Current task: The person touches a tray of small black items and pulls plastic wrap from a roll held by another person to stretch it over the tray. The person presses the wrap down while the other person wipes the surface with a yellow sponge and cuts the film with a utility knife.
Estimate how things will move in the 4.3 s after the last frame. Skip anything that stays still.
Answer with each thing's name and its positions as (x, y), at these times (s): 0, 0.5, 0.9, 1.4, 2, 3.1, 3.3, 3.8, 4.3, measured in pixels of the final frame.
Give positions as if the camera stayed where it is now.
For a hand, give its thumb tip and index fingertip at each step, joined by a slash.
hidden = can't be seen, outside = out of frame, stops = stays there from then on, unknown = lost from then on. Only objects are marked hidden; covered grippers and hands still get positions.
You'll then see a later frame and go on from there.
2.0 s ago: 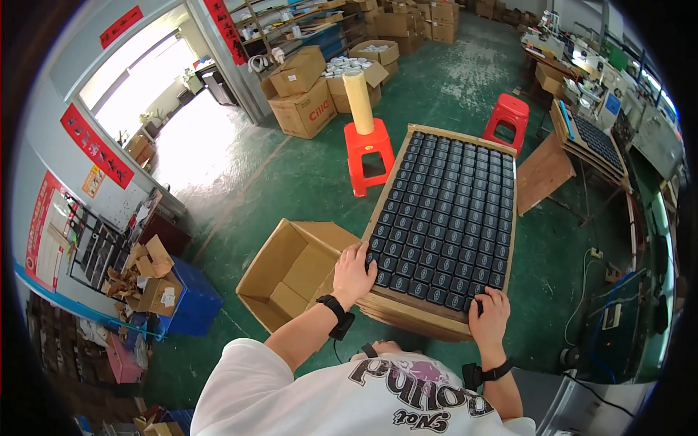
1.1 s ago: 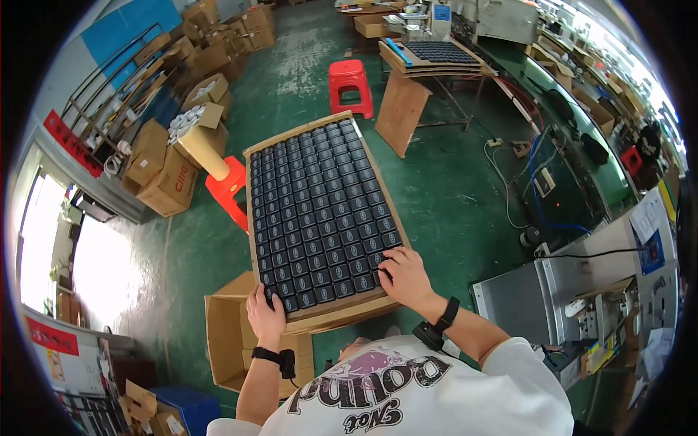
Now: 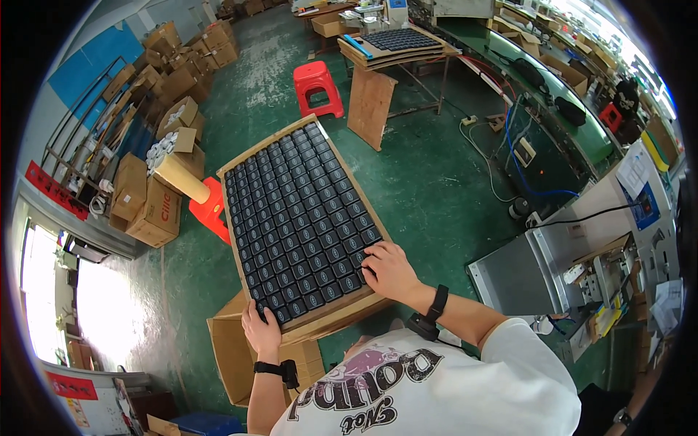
right hand: (366, 271)/(367, 266) (364, 270)/(366, 266) (363, 270)/(365, 265) (360, 268)/(362, 265) (362, 251)/(366, 249) (376, 266)/(374, 255) (372, 269)/(371, 260) (368, 269)/(369, 263) (372, 265)/(372, 259)

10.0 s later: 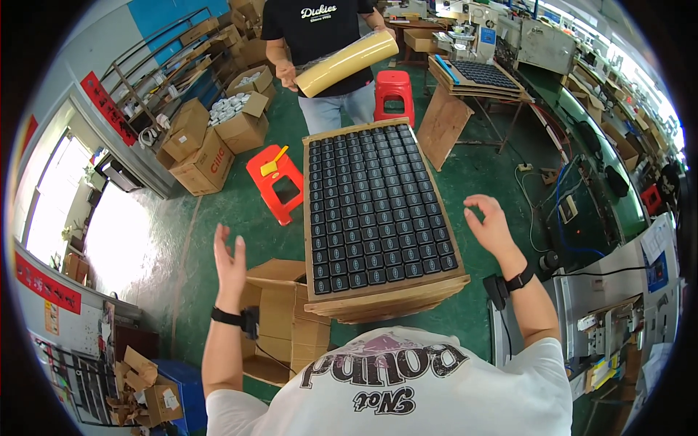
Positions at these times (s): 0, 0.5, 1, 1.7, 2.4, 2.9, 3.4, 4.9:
clear plastic wrap from a yellowish roll: (346, 62) (346, 62) (331, 106) (351, 106) (340, 86) (356, 91) (384, 69) (377, 216)
left hand: (240, 240)/(220, 224) (207, 147)/(192, 127) (274, 124)/(269, 88) (316, 113)/(314, 110) (296, 99)/(294, 99) (305, 148)/(307, 139) (283, 112)/(282, 109) (308, 303)/(320, 286)
right hand: (468, 213)/(468, 205) (486, 162)/(486, 150) (440, 121)/(437, 101) (405, 116)/(402, 96) (400, 73)/(401, 69) (399, 99)/(400, 95) (412, 91)/(413, 86) (471, 270)/(472, 266)

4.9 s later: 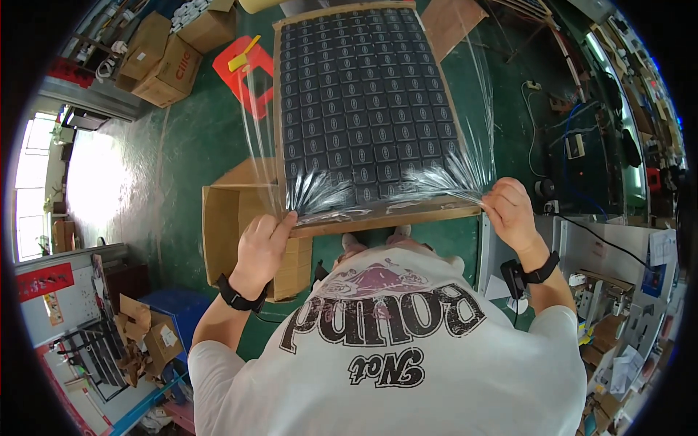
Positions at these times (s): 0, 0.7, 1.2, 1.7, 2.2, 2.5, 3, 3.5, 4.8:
left hand: (282, 233)/(294, 213) (302, 253)/(311, 243) (309, 246)/(317, 236) (309, 242)/(312, 235) (315, 250)/(315, 235) (318, 250)/(316, 233) (319, 249)/(316, 224) (317, 244)/(313, 221) (382, 205)/(404, 173)
right hand: (483, 204)/(487, 202) (474, 224)/(473, 212) (464, 223)/(459, 205) (462, 223)/(458, 206) (463, 225)/(460, 207) (463, 225)/(461, 206) (459, 225)/(460, 206) (458, 225)/(458, 204) (454, 229)/(456, 208)

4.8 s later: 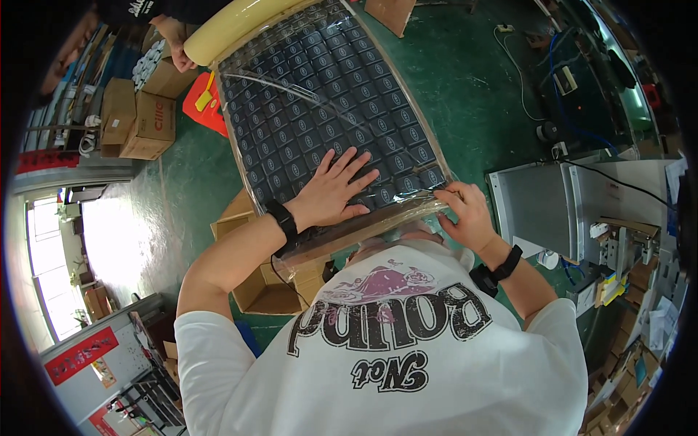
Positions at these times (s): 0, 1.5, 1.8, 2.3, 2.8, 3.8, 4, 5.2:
clear plastic wrap from a yellowish roll: (322, 122) (316, 121) (316, 117) (319, 122) (321, 123) (330, 136) (329, 138) (328, 125)
left hand: (363, 210)/(376, 172) (317, 245)/(320, 200) unknown
right hand: (444, 215)/(439, 194) (406, 185)/(372, 166) (409, 185)/(376, 164) unknown

